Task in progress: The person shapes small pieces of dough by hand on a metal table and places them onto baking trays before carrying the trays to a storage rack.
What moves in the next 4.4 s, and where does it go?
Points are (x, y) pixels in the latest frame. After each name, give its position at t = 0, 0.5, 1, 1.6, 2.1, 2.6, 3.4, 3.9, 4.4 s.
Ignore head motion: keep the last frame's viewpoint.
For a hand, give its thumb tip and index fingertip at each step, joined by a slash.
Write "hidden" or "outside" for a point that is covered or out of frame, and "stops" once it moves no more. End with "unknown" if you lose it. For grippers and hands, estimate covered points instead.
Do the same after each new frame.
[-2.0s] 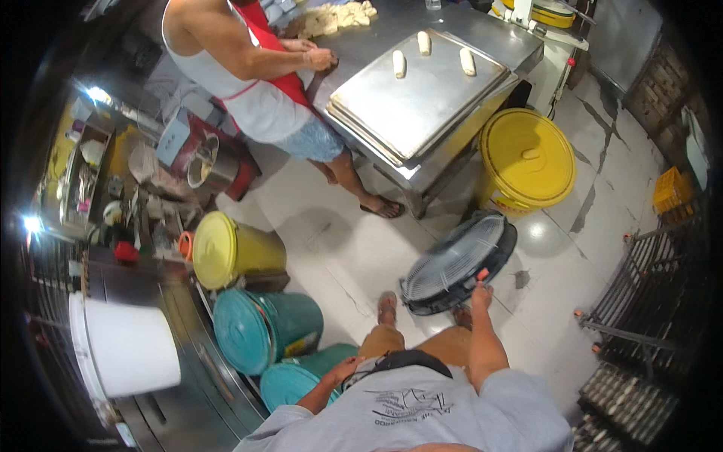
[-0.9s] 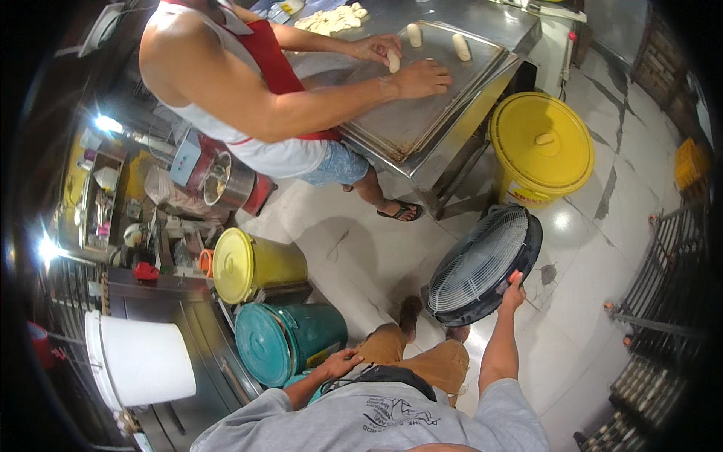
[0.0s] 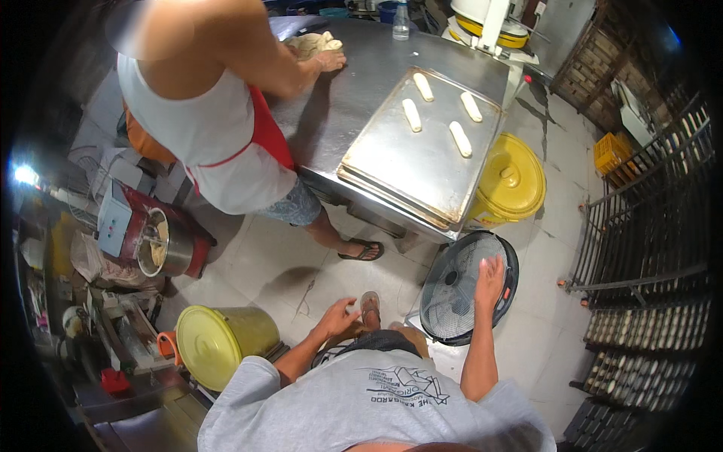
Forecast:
stack of metal baking trays: (423, 147) (424, 144) (421, 140) (423, 124) (432, 145) (424, 127) (394, 56) (395, 49) (386, 60)
clear spray bottle with blue trigger: (401, 21) (401, 21) (401, 21) (401, 21) (388, 29) (374, 37) (316, 53) (340, 118) (333, 190)
left hand: (360, 314)/(353, 299) (361, 200)/(347, 172) (360, 124)/(348, 117) (384, 55)/(369, 46) (406, 20)/(397, 13) (373, 20)/(362, 15) (321, 52)/(309, 47) (351, 120)/(336, 109) (348, 206)/(320, 186)
right hand: (481, 262)/(498, 256) (463, 207)/(485, 199) (471, 190)/(480, 185) (449, 206)/(480, 209) (418, 267)/(463, 222) (427, 232)/(464, 195) (415, 122)/(438, 89) (401, 99)/(426, 77) (388, 199)/(390, 164)

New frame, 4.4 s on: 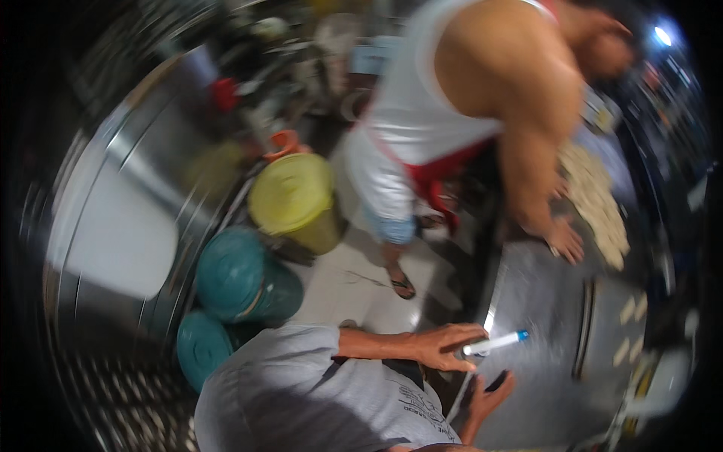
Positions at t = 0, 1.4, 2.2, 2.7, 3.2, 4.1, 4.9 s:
clear spray bottle with blue trigger: (486, 346) (48, 285) hidden hidden hidden hidden hidden
left hand: (471, 367)/(489, 335) (50, 283)/(45, 288) unknown
right hand: (480, 375)/(514, 369) (305, 325)/(307, 309) (285, 349)/(296, 334) (370, 345)/(382, 331) (528, 387)/(545, 389) (517, 397)/(536, 398) (518, 397)/(536, 399)

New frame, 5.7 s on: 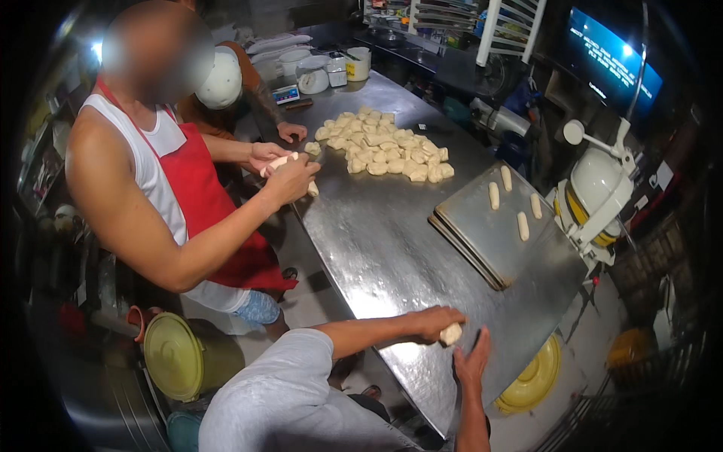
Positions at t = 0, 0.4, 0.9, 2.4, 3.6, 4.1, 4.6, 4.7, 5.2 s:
small dough piece: (447, 337) (436, 320) (429, 355) (394, 340) (410, 317) (407, 322) (406, 324) (402, 329) (399, 322)
small dough piece: (455, 330) (447, 324) (443, 366) (460, 392) (480, 383) (475, 368) (479, 381) (474, 389) (470, 385)
left hand: (442, 335)/(465, 321) (397, 423)/(396, 417) (334, 425)/(339, 412) (395, 348)/(404, 328) (401, 333)/(405, 318) (431, 335)/(437, 319) (436, 337)/(438, 321) (431, 343)/(435, 324) (422, 340)/(429, 316)
right hand: (459, 349)/(482, 329) (443, 333)/(452, 313) (428, 364)/(439, 354) (447, 397)/(471, 384) (469, 390)/(487, 378) (461, 348)/(478, 339) (467, 365)/(485, 351) (462, 369)/(481, 356) (458, 367)/(478, 355)

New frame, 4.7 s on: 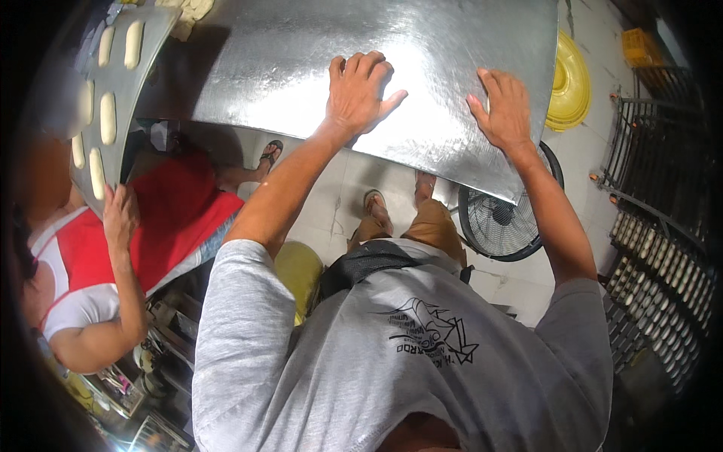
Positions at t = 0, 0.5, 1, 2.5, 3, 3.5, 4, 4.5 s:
small dough piece: (356, 99) (344, 93) (351, 100) (344, 49) (340, 58) (337, 64) (341, 62) (345, 62)
small dough piece: (503, 111) (497, 105) (494, 108) (440, 45) (440, 57) (441, 67) stops
left hand: (402, 87)/(387, 64) (390, 93)/(373, 62) (382, 64)/(373, 58) (354, 55)/(345, 50) (357, 65)/(350, 57) (357, 64)/(345, 56) (358, 73)/(342, 54) (368, 65)/(348, 54)
right hand: (467, 94)/(478, 66) (461, 93)/(473, 66) (469, 66)/(475, 61) (430, 45)/(442, 51) (432, 62)/(447, 52) (433, 70)/(447, 61) (429, 69)/(446, 60) (428, 73)/(441, 59)

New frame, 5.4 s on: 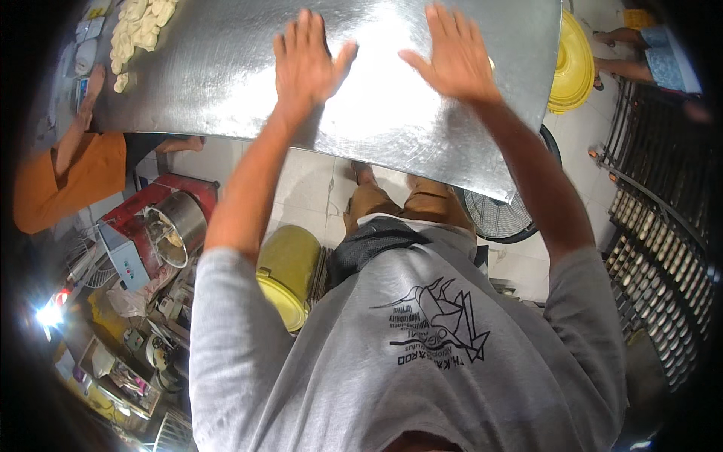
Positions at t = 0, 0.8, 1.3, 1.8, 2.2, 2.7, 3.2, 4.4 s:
small dough piece: (307, 68) (313, 92) (286, 14) outside outside stops
small dough piece: (474, 64) (449, 88) outside outside stops
left hand: (347, 50)/(313, 17) (328, 115)/(336, 74) (298, 32)/(318, 8) outside (328, 175)/(343, 161) (362, 202)/(359, 191) (346, 221)/(345, 210) (337, 284)/(342, 279)
right hand: (408, 53)/(434, 14) (461, 109)/(449, 63) (422, 15)/outside outside (442, 65)/(455, 54) (506, 125)/(538, 108) (509, 115)/(541, 100) (515, 124)/(547, 110)

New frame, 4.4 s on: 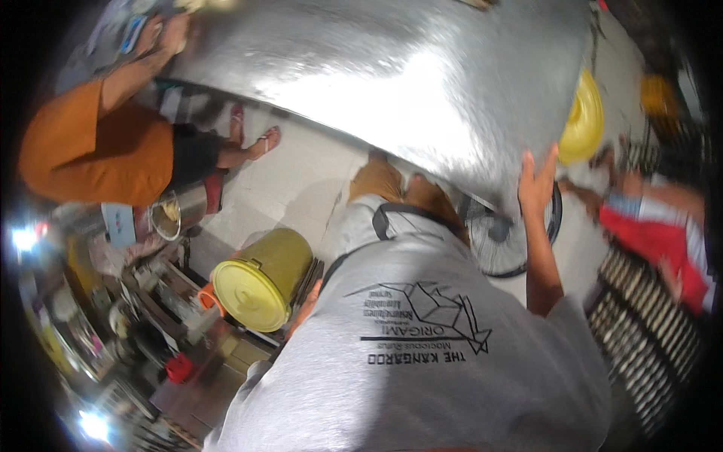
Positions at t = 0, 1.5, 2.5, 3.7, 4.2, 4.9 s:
small dough piece: hidden outside (363, 71) (366, 64) (373, 67) (348, 90)
small dough piece: hidden outside (509, 111) (503, 128) (504, 137) (496, 132)
left hand: (335, 285)/(341, 282) outside (397, 64)/(378, 36) (407, 51)/(401, 25) (413, 72)/(404, 45) (393, 61)/(379, 51)
right hand: (528, 153)/(555, 146) outside (486, 108)/(498, 78) (486, 68)/(503, 48) (476, 86)/(489, 59) (478, 71)/(485, 66)

